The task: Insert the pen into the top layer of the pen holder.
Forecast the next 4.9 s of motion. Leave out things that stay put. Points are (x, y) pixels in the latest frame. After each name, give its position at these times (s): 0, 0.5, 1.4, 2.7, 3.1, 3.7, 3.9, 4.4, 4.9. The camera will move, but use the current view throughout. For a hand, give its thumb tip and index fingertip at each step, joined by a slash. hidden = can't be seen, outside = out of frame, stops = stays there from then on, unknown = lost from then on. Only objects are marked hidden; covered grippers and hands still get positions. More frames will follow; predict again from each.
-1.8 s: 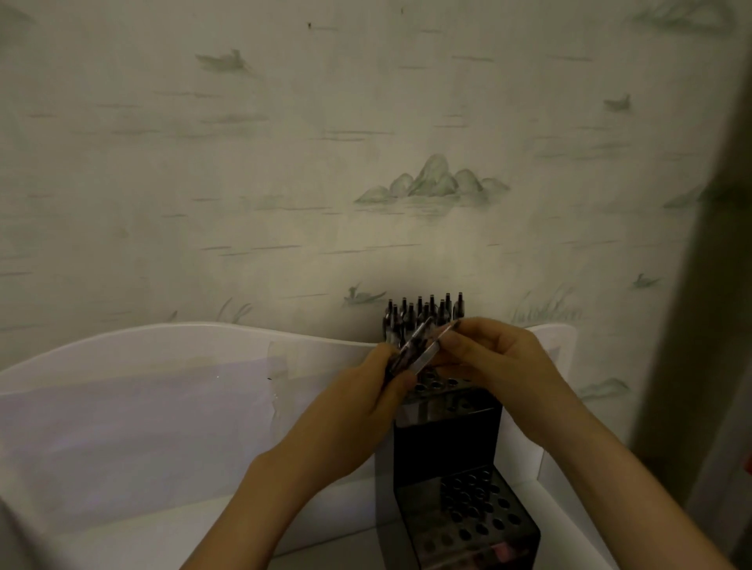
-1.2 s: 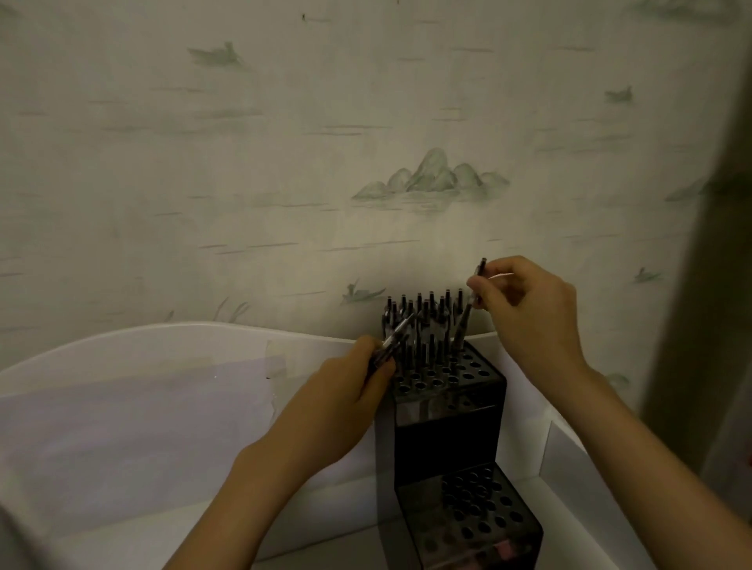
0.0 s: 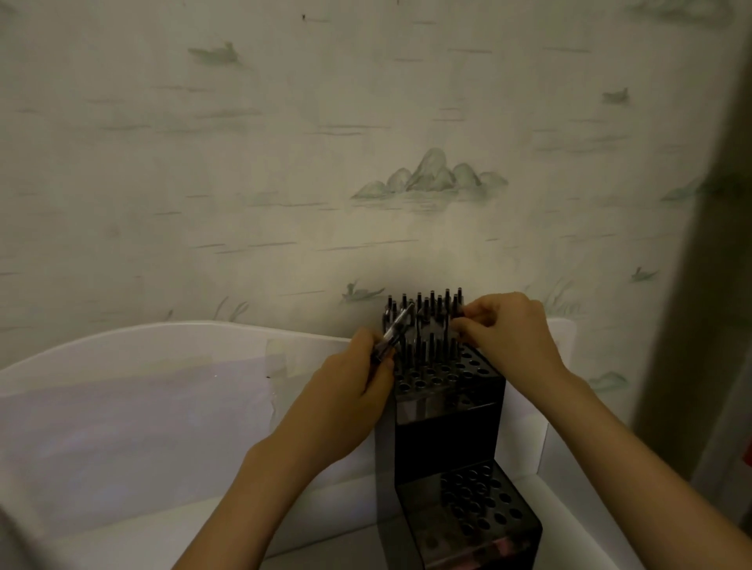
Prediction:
small bunch of black pens: (390, 336) (412, 360) (377, 332) hidden hidden hidden hidden hidden hidden
black click pen: hidden (427, 340) (476, 303) hidden hidden hidden hidden hidden hidden
black click pen: hidden hidden hidden (402, 321) (405, 316) (398, 345) (400, 345) hidden hidden
left hand: (390, 355)/(391, 363) (421, 370)/(419, 380) (386, 338)/(391, 338) (377, 374)/(375, 371) (350, 379)/(351, 357) (355, 382)/(358, 356) (357, 382)/(358, 355) (363, 454)/(360, 420) outside
right hand: (453, 317)/(460, 315) (432, 342)/(422, 327) (477, 281)/(480, 271) (420, 301)/(417, 285) (404, 296)/(409, 275) (391, 334)/(406, 321) (395, 336)/(411, 324) (393, 439)/(400, 399) outside

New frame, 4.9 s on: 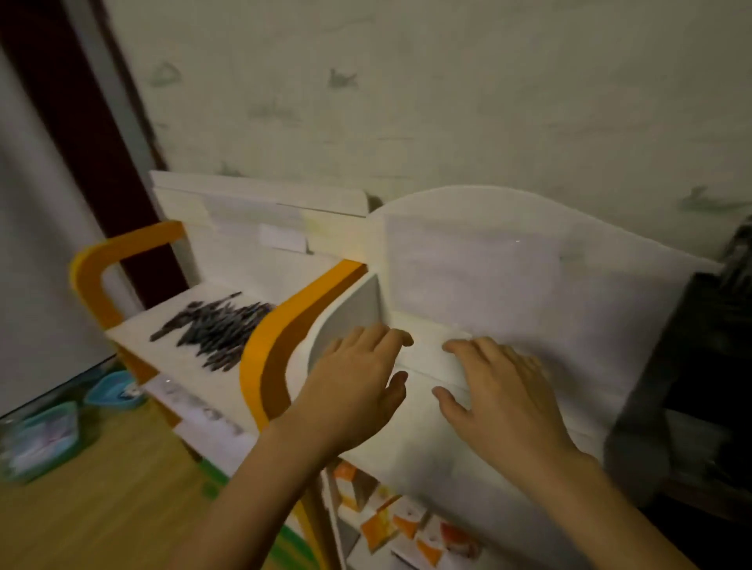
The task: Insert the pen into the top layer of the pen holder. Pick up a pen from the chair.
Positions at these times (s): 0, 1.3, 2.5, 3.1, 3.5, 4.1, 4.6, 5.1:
bunch of black pens: hidden hidden hidden (241, 306) (247, 302) (238, 296) (233, 282) (220, 235)
left hand: (413, 367)/(416, 332) (147, 303)/(158, 286) (251, 319)/(246, 311) (245, 318)/(233, 311) (245, 315)/(233, 311) (234, 309)/(222, 305) (233, 293)/(220, 290) (214, 252)/(208, 247)
right hand: (429, 379)/(442, 332) (182, 319)/(199, 302) (255, 320)/(266, 314) (258, 322)/(264, 318) (258, 314)/(267, 312) (248, 310)/(254, 308) (240, 299)/(252, 292) (200, 280)/(220, 261)

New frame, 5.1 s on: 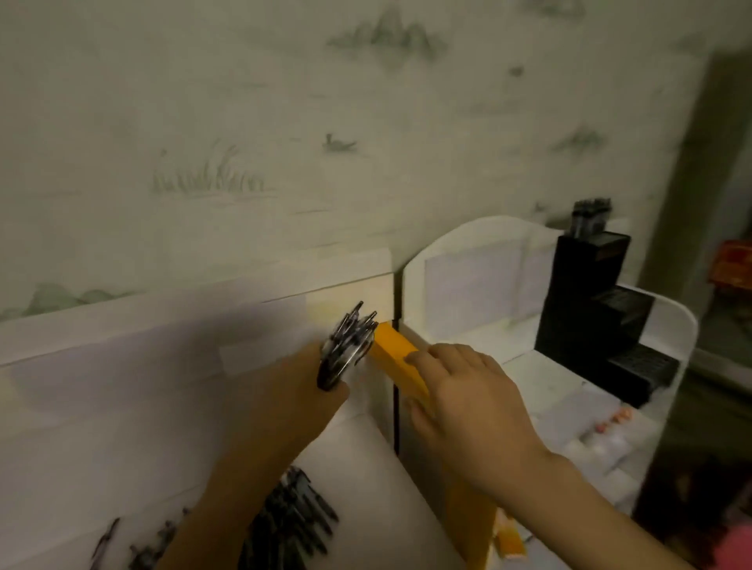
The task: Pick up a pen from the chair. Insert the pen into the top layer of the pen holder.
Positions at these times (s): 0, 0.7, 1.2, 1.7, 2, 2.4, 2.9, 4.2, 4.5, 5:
bunch of black pens: (347, 347) outside (705, 242) (644, 233) (635, 230) (621, 231) (611, 227) (595, 222) (600, 221) (606, 221)
black click pen: hidden hidden hidden hidden hidden hidden (626, 211) (603, 217) (608, 223) hidden
left hand: (339, 379)/(334, 375) outside (703, 256)/(690, 248) (647, 247)/(640, 241) (639, 244)/(634, 238) (625, 246)/(621, 238) (611, 245)/(615, 238) (601, 235)/(598, 233) (606, 235)/(603, 233) (612, 232)/(609, 227)
right hand: (410, 404)/(415, 363) outside outside (672, 228)/(672, 226) (664, 218)/(652, 222) (636, 222)/(640, 221) (628, 206)/(634, 205) (597, 210)/(600, 208) (606, 209)/(608, 206) (627, 203)/(614, 205)

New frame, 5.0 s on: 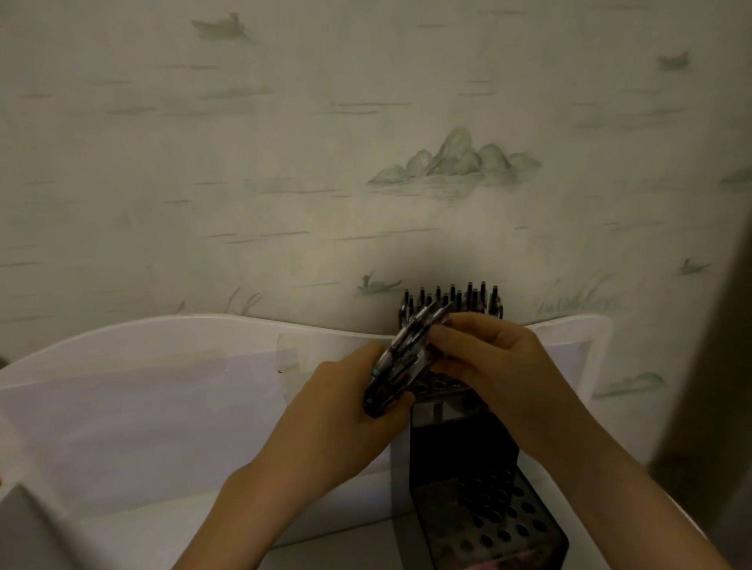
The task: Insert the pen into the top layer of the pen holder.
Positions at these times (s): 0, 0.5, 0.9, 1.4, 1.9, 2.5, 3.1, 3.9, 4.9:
bunch of black pens: (402, 360) (393, 366) (382, 369) (389, 371) (408, 380) (404, 374) (393, 376) (410, 373) (421, 368)
black click pen: (421, 341) (490, 271) (459, 304) (450, 348) hidden hidden hidden hidden hidden
black click pen: hidden hidden hidden hidden (425, 353) (514, 288) (473, 313) (467, 345) hidden
left hand: (405, 392)/(406, 375) (399, 398)/(391, 391) (388, 402)/(378, 395) (395, 401)/(385, 393) (417, 408)/(413, 395) (416, 395)/(410, 399) (409, 393)/(405, 395) (422, 393)/(412, 397) (435, 382)/(424, 394)
right hand: (437, 331)/(424, 325) (501, 253)/(504, 243) (456, 287)/(461, 280) (445, 328)/(454, 329) (445, 350)/(435, 337) (535, 268)/(532, 258) (482, 285)/(478, 278) (476, 328)/(484, 309) (533, 274)/(523, 261)

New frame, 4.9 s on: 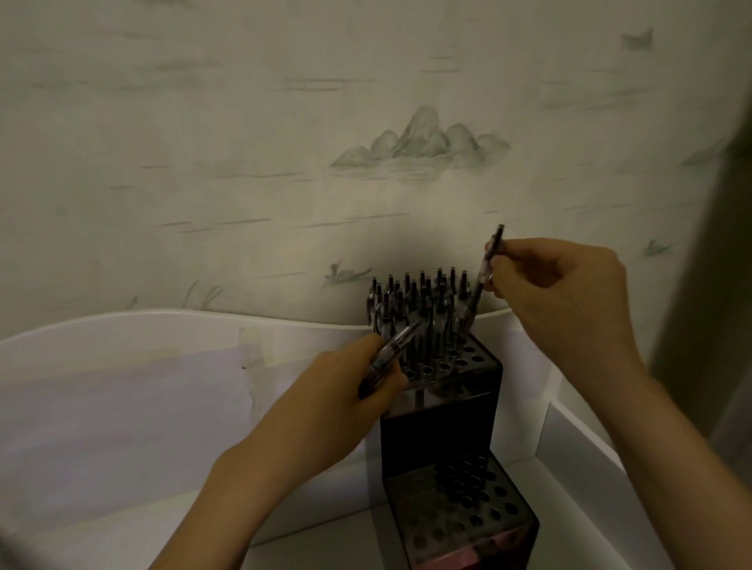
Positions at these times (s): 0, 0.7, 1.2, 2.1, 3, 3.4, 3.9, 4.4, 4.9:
bunch of black pens: (388, 358) (392, 360) (413, 368) (399, 369) (378, 368) (380, 382) (326, 398) hidden hidden
black click pen: (483, 276) (460, 322) hidden hidden hidden hidden hidden hidden hidden
black click pen: hidden hidden (429, 351) (527, 271) (472, 315) (468, 313) hidden hidden hidden
black click pen: hidden hidden hidden hidden hidden (397, 365) (402, 323) (397, 306) (381, 337)
left hand: (403, 372)/(391, 384) (407, 373)/(394, 384) (438, 377)/(436, 375) (421, 370)/(408, 386) (397, 364)/(381, 389) (404, 385)/(399, 396) (360, 390)/(350, 416) (328, 399)/(326, 382) (309, 383)/(319, 374)
right hand: (499, 257)/(489, 243) (463, 309)/(463, 291) (437, 359)/(424, 342) (556, 254)/(554, 244) (469, 311)/(478, 306) (415, 373)/(411, 356) (436, 292)/(430, 285) (403, 277)/(406, 263) (377, 314)/(381, 302)

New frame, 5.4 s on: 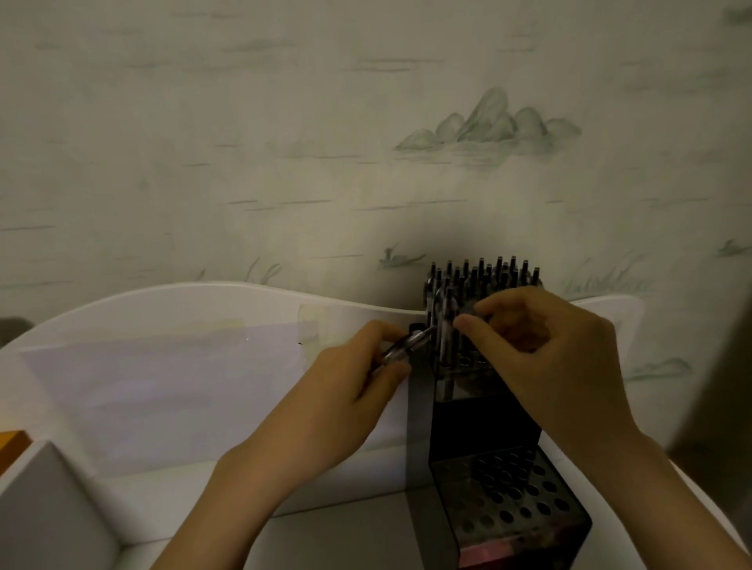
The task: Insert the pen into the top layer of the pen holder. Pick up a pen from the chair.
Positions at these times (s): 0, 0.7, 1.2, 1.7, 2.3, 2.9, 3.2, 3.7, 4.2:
black click pen: (402, 347) (511, 286) (480, 303) (472, 333) hidden hidden hidden hidden hidden
left hand: (407, 358)/(423, 342) (414, 383)/(403, 364) (423, 394)/(409, 333) (429, 387)/(418, 332) (413, 487)/(400, 430) unknown
right hand: (460, 324)/(473, 308) (535, 258)/(539, 239) (480, 276)/(479, 264) (468, 322)/(477, 309) (414, 500)/(413, 436) unknown

